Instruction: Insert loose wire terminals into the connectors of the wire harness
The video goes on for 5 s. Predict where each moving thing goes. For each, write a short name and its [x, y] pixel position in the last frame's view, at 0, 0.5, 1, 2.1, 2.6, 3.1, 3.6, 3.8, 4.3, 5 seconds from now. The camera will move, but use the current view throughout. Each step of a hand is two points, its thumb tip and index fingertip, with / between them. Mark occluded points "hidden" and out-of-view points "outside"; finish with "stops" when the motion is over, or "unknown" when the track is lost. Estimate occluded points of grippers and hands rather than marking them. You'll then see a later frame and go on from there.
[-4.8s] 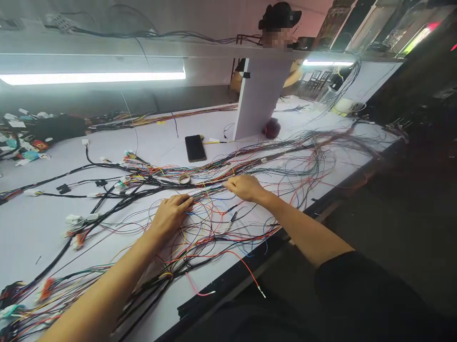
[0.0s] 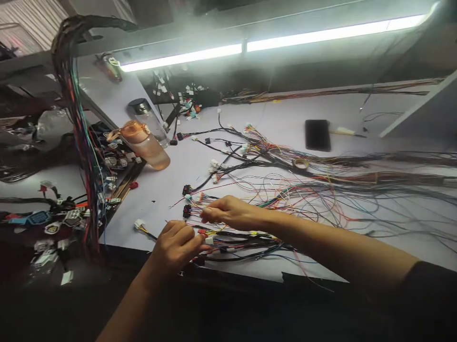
black connector with wires: [181, 226] [181, 226] hidden [183, 212] [185, 217] [192, 217] stops
left hand: [208, 242]/[207, 239] [216, 253]/[215, 253] [182, 229]/[183, 218] [184, 221]/[182, 205] [182, 226]/[181, 210] [189, 226]/[188, 210] [190, 226]/[188, 212] [191, 227]/[188, 213] [193, 224]/[191, 210] [193, 225]/[191, 214]
right hand: [201, 214]/[207, 228] [184, 228]/[194, 235] [192, 222]/[194, 234] [204, 213]/[205, 217] [197, 219]/[204, 225] [198, 219]/[206, 224] [198, 221]/[203, 227] stops

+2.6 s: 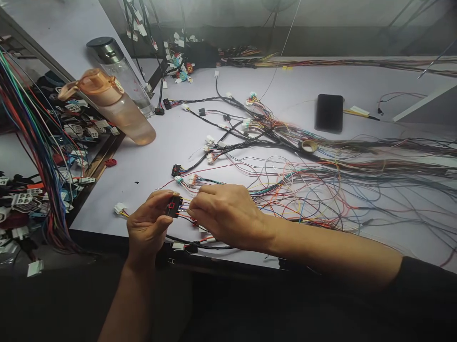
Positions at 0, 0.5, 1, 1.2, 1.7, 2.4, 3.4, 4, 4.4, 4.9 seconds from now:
black connector with wires: [174, 205] [183, 204] stops
left hand: [170, 217]/[169, 196] [180, 216]/[178, 196] [182, 216]/[178, 198] [183, 216]/[178, 200] [184, 212]/[182, 196] [185, 214]/[182, 200] stops
right hand: [190, 209]/[198, 215] [192, 208]/[200, 213] [192, 210]/[197, 215] [191, 210]/[196, 216] [195, 207]/[198, 211] [194, 210]/[196, 215] [192, 208]/[195, 213] [204, 207]/[204, 213] [199, 207]/[200, 213] [197, 208]/[200, 213]

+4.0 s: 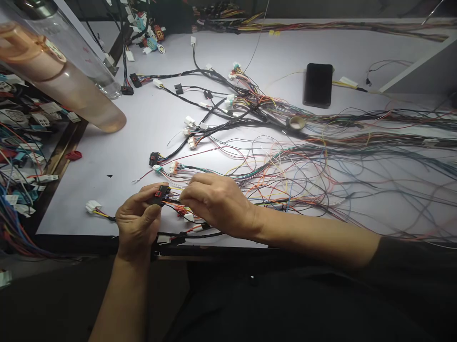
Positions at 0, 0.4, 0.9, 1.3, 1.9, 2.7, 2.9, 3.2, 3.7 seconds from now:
black connector with wires: [161, 195] [163, 196] [163, 197] [165, 198] [159, 199] [150, 201] stops
thin blue wire: hidden hidden hidden hidden [312, 141] [121, 145] [115, 148] [129, 156] [151, 207]
right hand: [182, 198]/[184, 204] [177, 198]/[180, 204] [175, 199]/[180, 204] [174, 200]/[180, 204] [223, 141]/[223, 147] [122, 147]/[127, 151] [119, 153]/[125, 157] [146, 129]/[157, 144] [187, 219]/[191, 220]

